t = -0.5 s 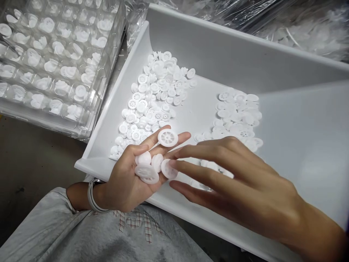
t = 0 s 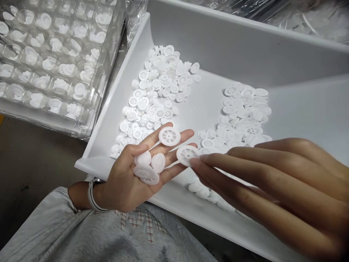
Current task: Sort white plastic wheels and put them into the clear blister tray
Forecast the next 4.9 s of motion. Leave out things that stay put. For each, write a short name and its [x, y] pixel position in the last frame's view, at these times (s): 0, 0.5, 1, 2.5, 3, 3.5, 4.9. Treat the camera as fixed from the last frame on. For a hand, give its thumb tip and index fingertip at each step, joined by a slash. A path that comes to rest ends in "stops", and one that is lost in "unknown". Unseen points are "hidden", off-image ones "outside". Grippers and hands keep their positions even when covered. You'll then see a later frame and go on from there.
white plastic wheel: [170, 136] [167, 135] [171, 136] [166, 134] [164, 133] stops
white plastic wheel: [188, 155] [186, 147] [191, 150] [183, 144] hidden hidden hidden
white plastic wheel: [158, 162] [158, 162] [164, 163] [172, 168] [170, 167] [169, 165] [168, 169]
white plastic wheel: [146, 174] [145, 174] [149, 176] [148, 172] [145, 171] [146, 169] [179, 157]
left hand: [152, 139]/[169, 122] [152, 141]/[164, 121] [157, 141]/[171, 123] [153, 138]/[162, 122] [151, 138]/[158, 120] [150, 137]/[162, 121] [150, 138]/[162, 122]
right hand: [214, 178]/[192, 178] [211, 177]/[192, 169] [181, 181]/[170, 177] [180, 157]/[178, 137] unknown

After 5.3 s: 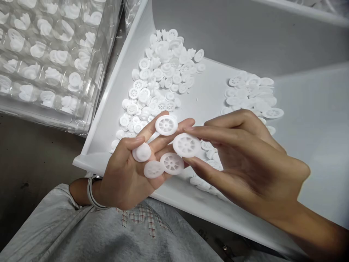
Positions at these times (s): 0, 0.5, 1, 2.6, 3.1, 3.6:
white plastic wheel: [166, 125] [166, 124] [164, 124] [175, 130] [172, 128] hidden
white plastic wheel: [172, 163] [172, 163] [171, 159] [181, 171] [177, 165] [184, 171]
white plastic wheel: [142, 152] [141, 151] [144, 150] [151, 154] [147, 153] [157, 157]
white plastic wheel: [187, 145] [184, 139] [180, 137] [188, 145] [188, 144] hidden
white plastic wheel: [154, 170] [153, 169] [156, 166] [165, 172] hidden hidden
left hand: [151, 130]/[165, 112] [151, 129]/[163, 111] [153, 131]/[163, 112] [161, 135]/[173, 116] [157, 132]/[167, 113] [164, 135]/[194, 130]

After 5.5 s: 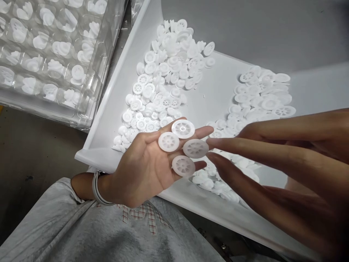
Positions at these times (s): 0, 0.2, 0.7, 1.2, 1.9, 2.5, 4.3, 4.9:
white plastic wheel: [183, 129] [181, 127] [174, 124] [173, 123] [178, 122] [182, 126] [174, 121] [174, 122]
white plastic wheel: [183, 166] [182, 164] [179, 159] [178, 158] [181, 161] [182, 165] [179, 160] [177, 159]
white plastic wheel: [168, 142] [167, 140] [162, 137] [160, 136] [163, 139] [165, 142] [160, 137] [159, 136]
white plastic wheel: [196, 148] [194, 147] [188, 140] [186, 139] [191, 140] [195, 145] [187, 140] [187, 140]
left hand: [172, 125]/[200, 117] [170, 125]/[197, 117] [164, 120]/[189, 117] [157, 124]/[175, 113] [156, 124]/[176, 109] [160, 124]/[183, 110] [154, 122]/[176, 109] [154, 122]/[182, 108]
right hand: [210, 157]/[205, 143] [203, 154]/[198, 141] [201, 162]/[193, 150] unknown

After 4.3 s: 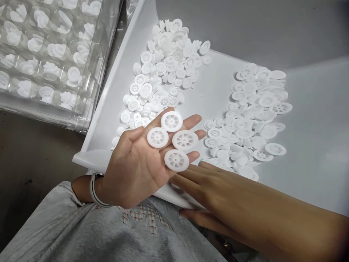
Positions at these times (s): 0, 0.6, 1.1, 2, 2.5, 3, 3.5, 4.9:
white plastic wheel: [171, 122] [171, 122] [171, 123] [169, 122] [165, 120] [206, 154] [287, 221] hidden
white plastic wheel: [177, 160] [175, 160] [175, 160] [174, 158] [171, 154] [183, 175] [202, 208] hidden
white plastic wheel: [158, 138] [157, 137] [158, 137] [156, 137] [153, 135] [187, 171] [251, 243] hidden
white plastic wheel: [185, 140] [184, 140] [184, 140] [182, 138] [177, 134] [201, 157] [239, 195] hidden
left hand: [151, 123]/[173, 109] [151, 123]/[178, 108] [150, 121]/[174, 110] [149, 122]/[172, 110] [145, 119]/[166, 105] unknown
right hand: [180, 204]/[178, 198] [180, 204]/[171, 193] [183, 206]/[174, 195] [186, 205]/[175, 195] [189, 209]/[183, 192] [306, 173]/[253, 97] unknown

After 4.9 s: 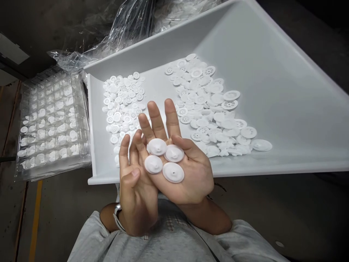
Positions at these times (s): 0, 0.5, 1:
white plastic wheel: [174, 153] [163, 150] [162, 150]
white plastic wheel: [153, 164] [146, 160] [145, 162]
white plastic wheel: [173, 172] [161, 166] [161, 166]
white plastic wheel: [156, 147] [148, 144] [146, 145]
left hand: [134, 162]/[128, 136] [128, 150]/[131, 132] [125, 151]/[127, 129]
right hand: [170, 135]/[178, 101] [165, 129]/[157, 108] [187, 126]/[161, 102]

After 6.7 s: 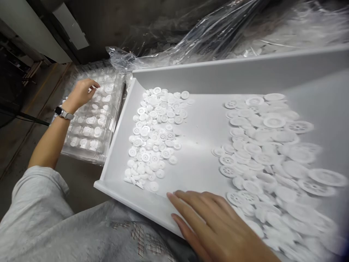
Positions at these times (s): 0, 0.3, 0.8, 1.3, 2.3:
left hand: [99, 90]/[101, 89] [91, 106]/[99, 104] [87, 134]/[94, 130] [103, 146]/[109, 142] unknown
right hand: [191, 213]/[176, 196] [184, 190]/[176, 156] [146, 162]/[142, 136] [142, 156]/[140, 144] [144, 146]/[144, 137]

